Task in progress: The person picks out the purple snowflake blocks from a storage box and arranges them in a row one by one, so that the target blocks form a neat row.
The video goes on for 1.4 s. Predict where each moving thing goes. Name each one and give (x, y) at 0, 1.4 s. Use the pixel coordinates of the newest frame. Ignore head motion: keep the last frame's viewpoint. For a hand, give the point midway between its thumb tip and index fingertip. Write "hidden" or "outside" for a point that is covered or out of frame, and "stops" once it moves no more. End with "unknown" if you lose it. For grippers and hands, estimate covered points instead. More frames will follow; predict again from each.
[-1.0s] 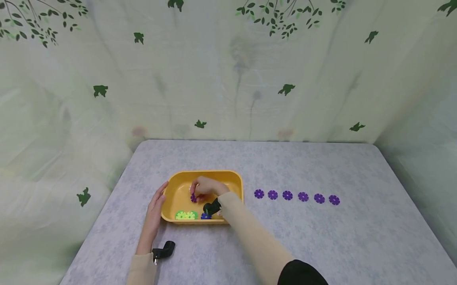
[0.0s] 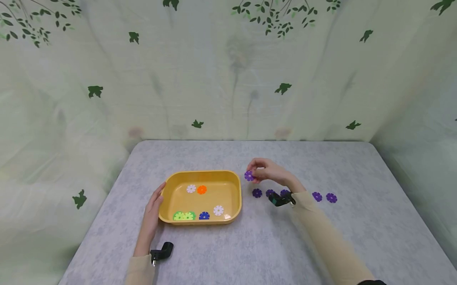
purple snowflake block: (249, 176) (350, 198)
right hand: (243, 172) (345, 194)

